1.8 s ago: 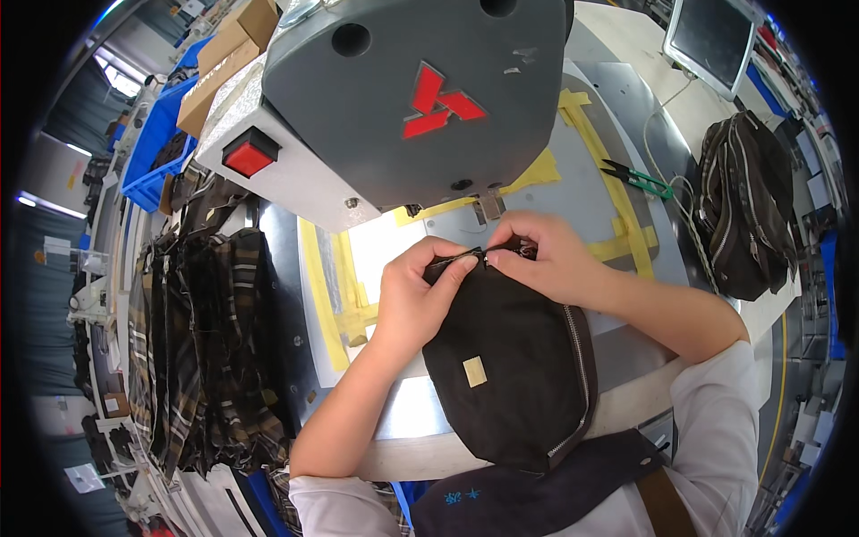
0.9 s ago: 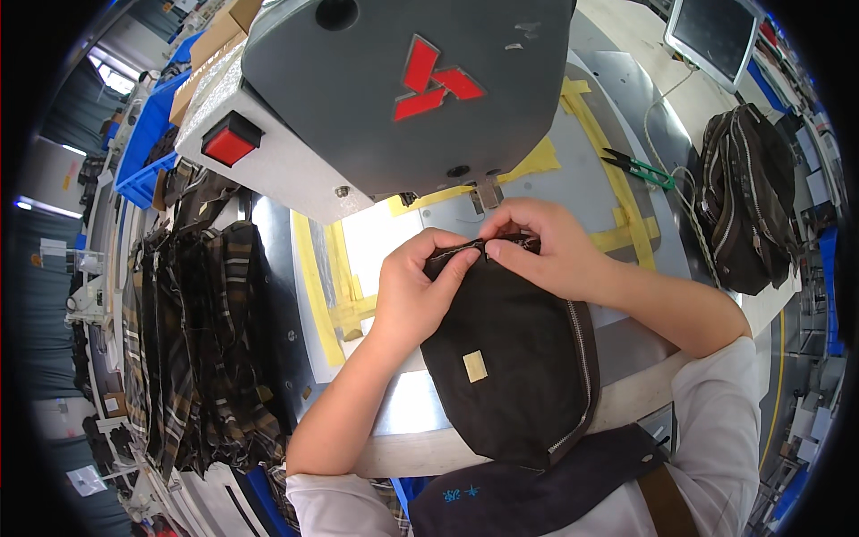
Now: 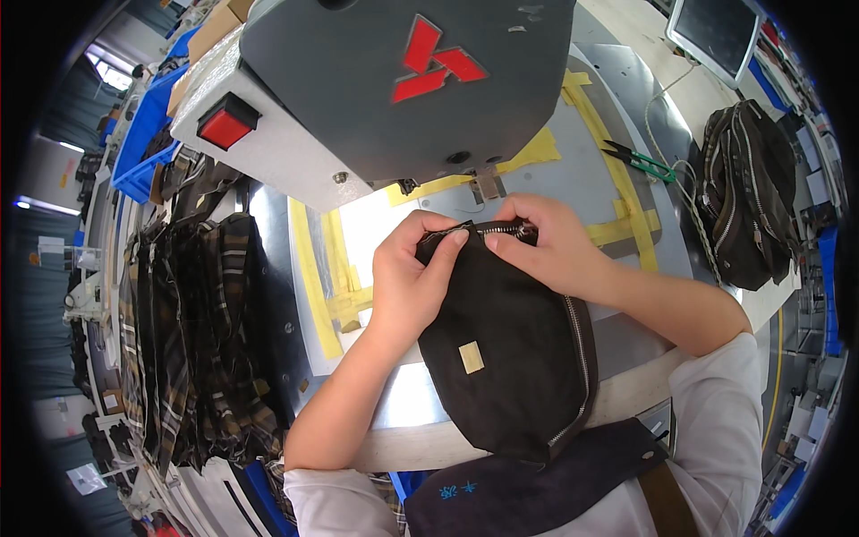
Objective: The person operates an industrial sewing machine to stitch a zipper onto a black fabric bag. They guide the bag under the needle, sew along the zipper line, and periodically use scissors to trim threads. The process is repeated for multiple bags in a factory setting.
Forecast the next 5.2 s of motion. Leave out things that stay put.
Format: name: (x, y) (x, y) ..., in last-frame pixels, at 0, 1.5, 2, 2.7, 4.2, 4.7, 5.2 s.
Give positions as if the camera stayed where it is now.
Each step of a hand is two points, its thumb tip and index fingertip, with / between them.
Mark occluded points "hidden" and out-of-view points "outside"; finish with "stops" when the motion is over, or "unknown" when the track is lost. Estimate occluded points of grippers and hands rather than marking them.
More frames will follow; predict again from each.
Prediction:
black fabric zipper bag: (507, 346) (517, 335) (516, 335) (523, 331) (525, 300) (525, 302) (523, 309)
left hand: (458, 233)/(451, 231) (471, 216)/(464, 210) (473, 215)/(465, 212) (474, 211)/(465, 207) (471, 187)/(460, 168) stops
right hand: (490, 245)/(500, 236) (501, 215)/(506, 208) (500, 220)/(497, 208) (499, 223)/(508, 213) (511, 177)/(505, 171) (511, 197)/(498, 191) (509, 200)/(487, 193)

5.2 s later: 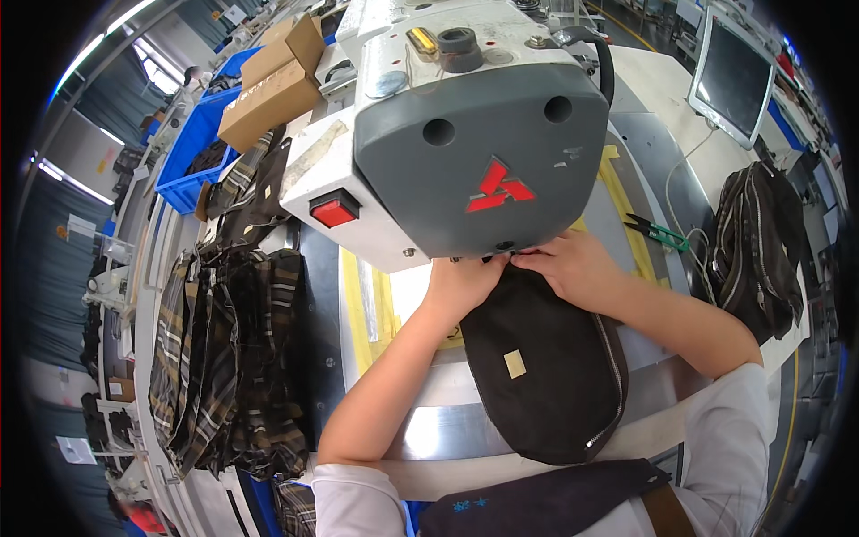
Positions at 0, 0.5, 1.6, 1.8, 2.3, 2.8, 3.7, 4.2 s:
left hand: (502, 252)/(501, 235) (494, 255)/(486, 234) (518, 308)/(513, 270) stops
right hand: (539, 267)/(521, 260) (535, 275)/(516, 259) (542, 260)/(544, 244) (543, 259)/(553, 245) (538, 253)/(541, 240) stops

